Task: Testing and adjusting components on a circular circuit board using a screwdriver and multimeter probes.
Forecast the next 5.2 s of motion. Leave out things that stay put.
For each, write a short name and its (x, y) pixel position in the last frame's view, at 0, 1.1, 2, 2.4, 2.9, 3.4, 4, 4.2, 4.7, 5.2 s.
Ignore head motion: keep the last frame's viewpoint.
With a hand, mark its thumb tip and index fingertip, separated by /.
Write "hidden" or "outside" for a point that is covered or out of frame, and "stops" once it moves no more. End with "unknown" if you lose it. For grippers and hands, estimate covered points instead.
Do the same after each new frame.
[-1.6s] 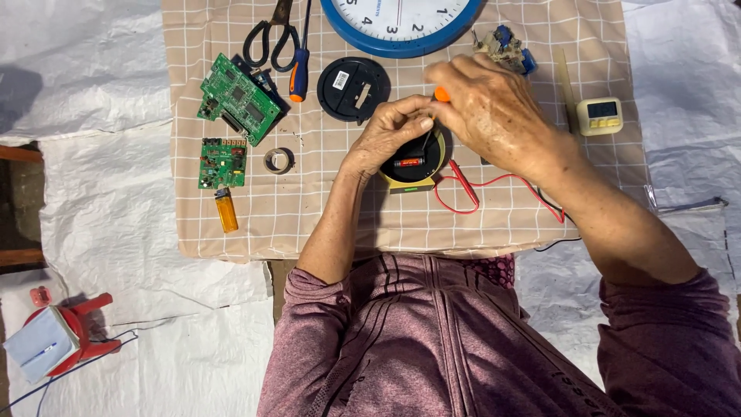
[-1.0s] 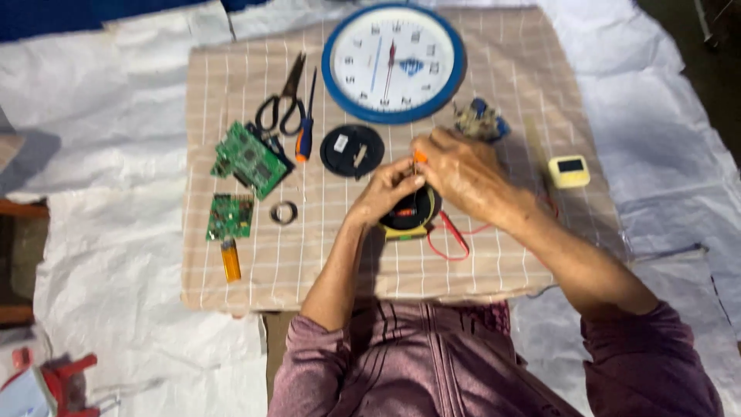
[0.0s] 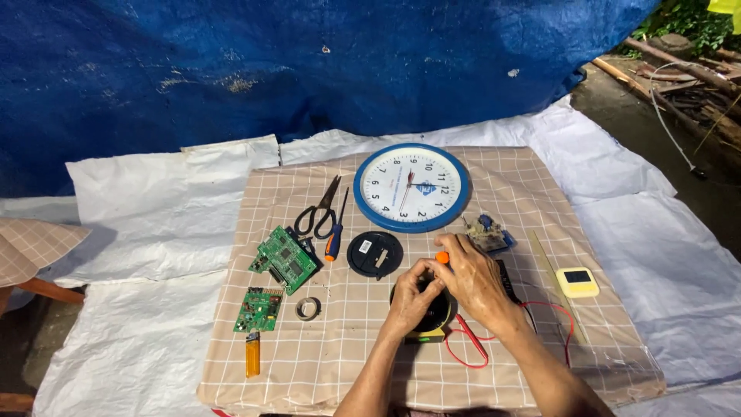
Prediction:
left hand: (442, 282)/(444, 274) (450, 280)/(451, 274) (443, 282)/(448, 275) (442, 282)/(448, 277) (446, 284)/(447, 276) (446, 291)/(448, 283) (426, 275)/(437, 265) (416, 273)/(425, 262) (438, 286)/(442, 279) (430, 286)/(438, 268)
right hand: (430, 264)/(433, 244) (431, 262)/(446, 256) (437, 269)/(434, 257) (433, 268)/(441, 251) (443, 269)/(451, 261) (446, 272)/(451, 263) (433, 279)/(431, 273) (443, 274)/(430, 259) (442, 278)/(420, 251) (438, 274)/(440, 249)

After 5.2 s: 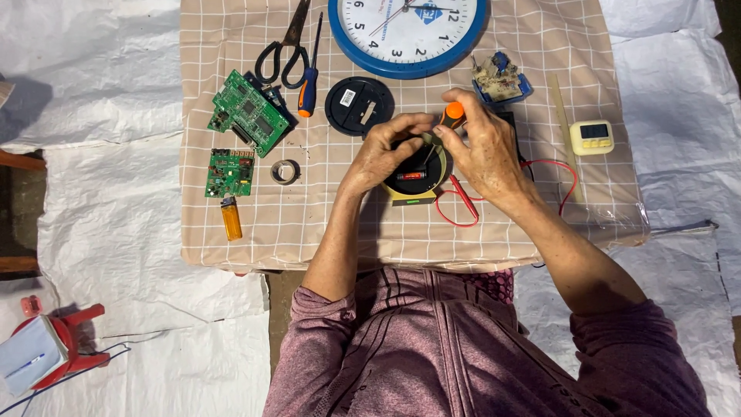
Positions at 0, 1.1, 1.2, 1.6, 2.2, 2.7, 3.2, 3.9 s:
orange and black screwdriver: (445, 126) (461, 126) (464, 122) (490, 111) (456, 131) (437, 149) (429, 150) (428, 150)
left hand: (427, 144)/(438, 121) (390, 155)/(393, 135) (391, 157)/(389, 133) (379, 167)/(377, 146) (377, 158)/(388, 140) (382, 153)/(397, 140) stops
right hand: (439, 129)/(444, 95) (475, 125)/(468, 107) (481, 124)/(479, 108) (495, 114)/(505, 89) (460, 138)/(457, 111) (444, 152)/(438, 129) (435, 154)/(428, 131) (434, 154)/(427, 132)

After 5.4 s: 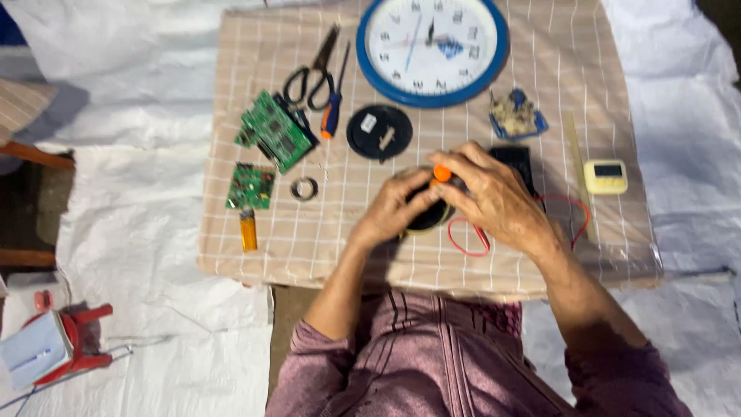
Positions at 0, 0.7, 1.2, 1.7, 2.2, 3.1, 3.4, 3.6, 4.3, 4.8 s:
orange and black screwdriver: (438, 183) (435, 180) (442, 185) (440, 185) (446, 185) (457, 203) (455, 203) (458, 206) (455, 209) (451, 204)
left hand: (440, 193)/(449, 177) (440, 192)/(446, 176) (441, 195)/(451, 178) (442, 195)/(445, 180) (446, 196)/(449, 176) (457, 212)/(462, 192) (461, 212)/(461, 197) (464, 215)/(462, 199) (454, 215)/(462, 197) (452, 214)/(450, 197)
right hand: (435, 186)/(427, 155) (437, 181)/(433, 166) (434, 184)/(434, 163) (431, 189)/(450, 171) (441, 186)/(445, 167) (451, 204)/(467, 192) (450, 206)/(460, 193) stops

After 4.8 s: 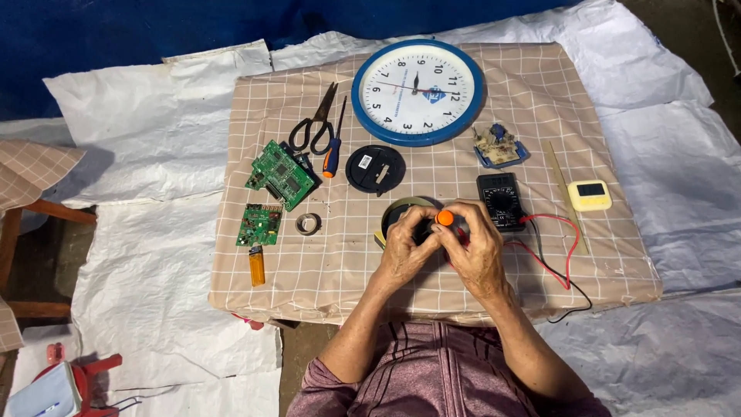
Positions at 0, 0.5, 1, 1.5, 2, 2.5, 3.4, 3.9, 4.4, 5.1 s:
orange and black screwdriver: (441, 222) (443, 226) (454, 224) (442, 218) (432, 208) (430, 208) (431, 210) (430, 203) (429, 200) (431, 195)
left hand: (444, 231)/(440, 217) (445, 234)/(440, 220) (455, 232)/(449, 218) (444, 227)/(450, 211) (438, 217)/(447, 210) (432, 219)/(441, 207) (435, 223)/(436, 212) (433, 218)/(437, 205) (431, 210)/(441, 203) (431, 207)/(438, 192)
right hand: (437, 224)/(445, 210) (437, 228)/(445, 213) (450, 225)/(455, 212) (445, 222)/(441, 202) (433, 207)/(431, 196) (428, 210)/(431, 200) (427, 216)/(427, 194) (421, 205)/(436, 193) (428, 200)/(426, 185) (424, 196)/(419, 168)

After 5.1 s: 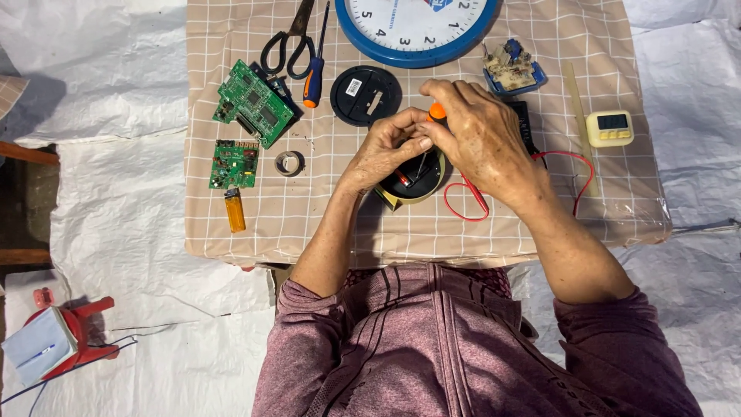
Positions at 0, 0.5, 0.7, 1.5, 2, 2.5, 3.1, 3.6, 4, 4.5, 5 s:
left hand: (432, 141)/(441, 122) (429, 138)/(443, 127) (428, 146)/(437, 133) (427, 147)/(430, 150) (423, 147)/(432, 143) (429, 145)/(440, 141) (424, 150)/(433, 146) (432, 156)/(436, 130) (407, 138)/(417, 123) (405, 138)/(416, 126) (414, 141)/(424, 125)
right hand: (425, 127)/(419, 89) (428, 131)/(416, 90) (420, 142)/(428, 90) (429, 137)/(422, 89) (425, 139)/(421, 94) (431, 136)/(422, 83) (428, 141)/(420, 89) (426, 135)/(426, 86) (436, 127)/(438, 79) (432, 135)/(428, 87) (428, 137)/(422, 92)

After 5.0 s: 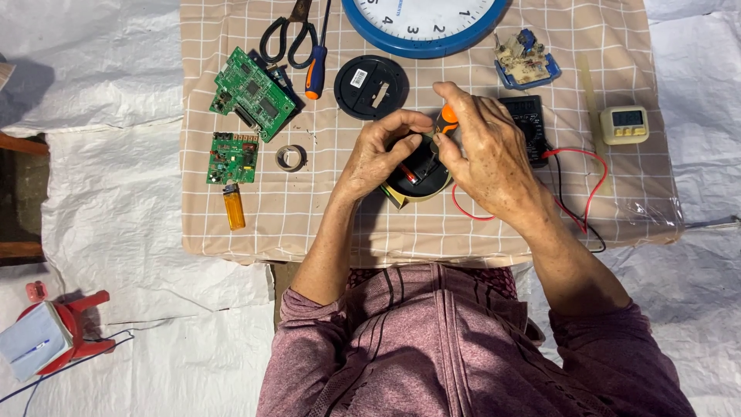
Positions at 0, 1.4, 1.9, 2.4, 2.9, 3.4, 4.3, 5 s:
left hand: (424, 139)/(435, 122) (451, 149)/(462, 140) (452, 151)/(462, 142) (446, 152)/(456, 142) (445, 151)/(458, 136) (439, 150)/(446, 144) (442, 149)/(454, 141) (452, 146)/(458, 140)
right hand: (440, 136)/(437, 88) (430, 152)/(442, 116) (437, 125)/(450, 116) (433, 135)/(439, 108) (433, 127)/(445, 115) (440, 129)/(441, 121) (496, 237)/(498, 248) (528, 303)/(523, 308)

